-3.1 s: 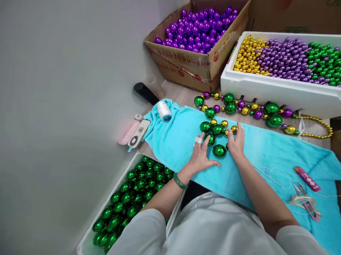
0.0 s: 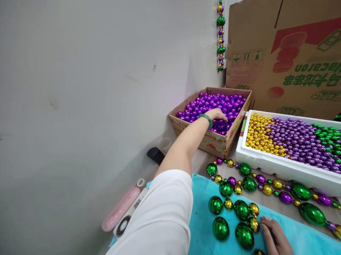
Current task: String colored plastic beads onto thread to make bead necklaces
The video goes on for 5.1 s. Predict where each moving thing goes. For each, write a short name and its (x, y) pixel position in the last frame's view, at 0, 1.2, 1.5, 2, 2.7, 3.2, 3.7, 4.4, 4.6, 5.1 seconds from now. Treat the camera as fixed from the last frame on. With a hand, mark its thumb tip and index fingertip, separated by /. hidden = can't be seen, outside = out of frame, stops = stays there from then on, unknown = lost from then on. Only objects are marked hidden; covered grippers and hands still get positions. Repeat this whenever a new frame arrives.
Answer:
bunch of purple beads: hidden (207, 159) (238, 207) (283, 237) (264, 220) stops
large purple bead: hidden hidden (250, 175) (297, 230) (288, 249) stops
left hand: (227, 123)/(223, 118) (202, 149)/(216, 151) (240, 215)/(242, 204) outside/(287, 247) outside outside/(267, 249) outside outside outside outside

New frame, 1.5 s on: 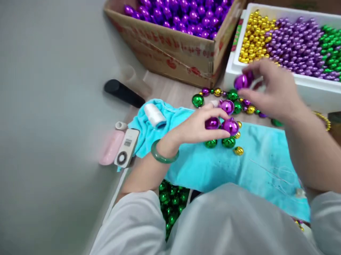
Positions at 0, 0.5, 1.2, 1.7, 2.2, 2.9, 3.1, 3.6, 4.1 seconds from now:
bunch of purple beads: (224, 120) (253, 137) (242, 130) stops
large purple bead: (241, 82) (265, 130) (255, 142) stops
long needle with thread: hidden hidden hidden (270, 170) (269, 167) outside outside outside outside
left hand: (227, 121)/(228, 115) (258, 149)/(254, 141) (242, 163)/(248, 150) (239, 159)/(242, 145) (253, 166)/(251, 157) outside/(328, 181) (340, 184)/(322, 178) (306, 164)/(301, 163) outside
right hand: (240, 86)/(243, 68) (265, 133)/(268, 125) (257, 121)/(251, 118) (280, 141)/(277, 140) (286, 177)/(281, 177) outside outside outside/(336, 161) (333, 175)/(327, 173)

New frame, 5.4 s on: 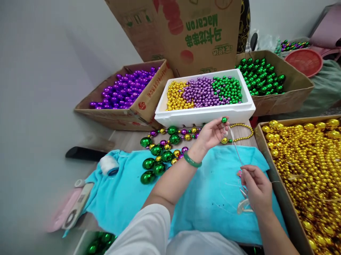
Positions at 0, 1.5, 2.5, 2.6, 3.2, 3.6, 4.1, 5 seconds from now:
large purple bead: hidden (196, 166) (189, 154) (192, 157) (195, 158) (195, 160) (194, 160) (208, 168)
long needle with thread: (236, 148) (212, 162) (206, 170) (206, 170) (209, 170) (211, 168) (209, 168) (202, 162)
small green bead: (224, 120) (220, 180) (219, 184) (218, 183) (219, 180) (220, 178) (218, 178) (213, 174)
left hand: (223, 120)/(228, 118) (197, 173)/(196, 166) (186, 159)/(187, 149) (189, 162)/(189, 150) (192, 166)/(192, 153) (193, 169)/(193, 154) (192, 170)/(192, 154) (202, 181)/(207, 162)
right hand: (244, 171)/(241, 170) (222, 188)/(221, 188) (222, 192)/(221, 191) (221, 191)/(221, 190) (222, 185)/(221, 186) (222, 183)/(222, 183) (220, 182)/(221, 183) (216, 179)/(216, 181)

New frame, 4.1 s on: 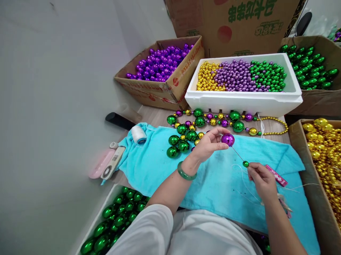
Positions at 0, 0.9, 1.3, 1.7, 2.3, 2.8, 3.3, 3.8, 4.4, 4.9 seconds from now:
large purple bead: (228, 140) (237, 152) (238, 150) (241, 148) (246, 147) (241, 151) (241, 152) (241, 160) (222, 171) (210, 175)
long needle with thread: (238, 153) (232, 145) (234, 143) (236, 140) (239, 136) (233, 140) (233, 141) (235, 146) (213, 158) (201, 166)
small green bead: (246, 164) (242, 159) (242, 158) (246, 155) (252, 156) (248, 160) (247, 161) (245, 170) (228, 180) (218, 184)
small gold bead: hidden hidden hidden hidden (231, 120) (226, 122) (224, 126) (237, 151) (216, 163) (204, 168)
large green bead: hidden hidden hidden hidden hidden hidden hidden (183, 147) (176, 149) (179, 155)
left hand: (230, 148)/(228, 134) (237, 162)/(241, 145) (211, 85)/(213, 84) (216, 83)/(216, 80) (229, 119)/(232, 115) (225, 123)/(226, 118) (228, 130)/(224, 117) (187, 146)/(184, 139) (171, 150)/(177, 145) (173, 157)/(182, 145)
right hand: (248, 168)/(248, 169) (245, 164)/(244, 166) (245, 162)/(243, 163) (250, 160)/(247, 162) (254, 162)/(253, 162) (251, 167)/(249, 166) (250, 168)/(248, 167) (246, 176)/(247, 176) (229, 186)/(229, 186) (221, 190)/(221, 190)

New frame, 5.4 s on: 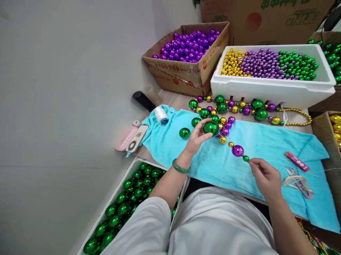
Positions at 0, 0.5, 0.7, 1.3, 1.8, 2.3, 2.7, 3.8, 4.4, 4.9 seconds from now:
large purple bead: (238, 151) (244, 152) (245, 154) (246, 155) (244, 156) (246, 155) (246, 155) (247, 154) (252, 154) (254, 154)
long needle with thread: (227, 141) (236, 142) (238, 146) hidden hidden hidden hidden (242, 143) (243, 139) (245, 134)
small green bead: (246, 158) (249, 159) (250, 161) (251, 160) (248, 162) (249, 161) (249, 161) (251, 162) (257, 161) (260, 157)
small gold bead: (231, 145) (239, 145) (240, 148) (242, 150) (241, 151) (242, 150) (242, 150) (243, 147) (248, 148) hidden
large green bead: (211, 129) (229, 135) (232, 138) (236, 140) (236, 139) (237, 138) (238, 137) (238, 134) (243, 138) (247, 144)
left hand: (213, 135)/(212, 120) (233, 146)/(221, 117) (237, 150)/(231, 126) (242, 154)/(238, 129) (242, 149)/(237, 128) (243, 150)/(239, 129) (242, 147)/(239, 127) (242, 141)/(239, 124) (247, 148)/(244, 126) (245, 132)/(246, 133)
right hand: (251, 164)/(249, 165) (251, 162)/(251, 161) (252, 163)/(253, 165) (253, 161)/(252, 161) (249, 163)/(248, 163) (251, 162)/(251, 163) (251, 164)/(251, 165) (254, 164)/(254, 165) (259, 163)/(259, 154) (256, 161)/(255, 155)

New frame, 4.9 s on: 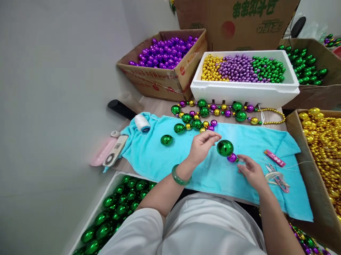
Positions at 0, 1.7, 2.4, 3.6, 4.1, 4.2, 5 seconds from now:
long needle with thread: (220, 139) hidden (274, 120) (222, 144) (223, 140) (223, 141) (215, 148)
large green bead: (225, 148) (219, 143) stops
small light purple bead: hidden hidden hidden (207, 127) (231, 153) (231, 154) (226, 159)
medium gold bead: hidden (205, 144) (205, 144) (205, 144) (208, 145) (208, 145) (198, 130)
left hand: (220, 137)/(222, 138) (234, 96)/(235, 97) (247, 75)/(248, 72) (203, 122)/(209, 123) (211, 150)/(210, 144) (211, 147)/(211, 141) (193, 127)/(198, 129)
right hand: (238, 164)/(237, 157) (316, 134)/(315, 135) (274, 140)/(272, 141) (235, 159)/(233, 159) (233, 157)/(233, 159) (233, 158)/(233, 160) (229, 164)/(228, 163)

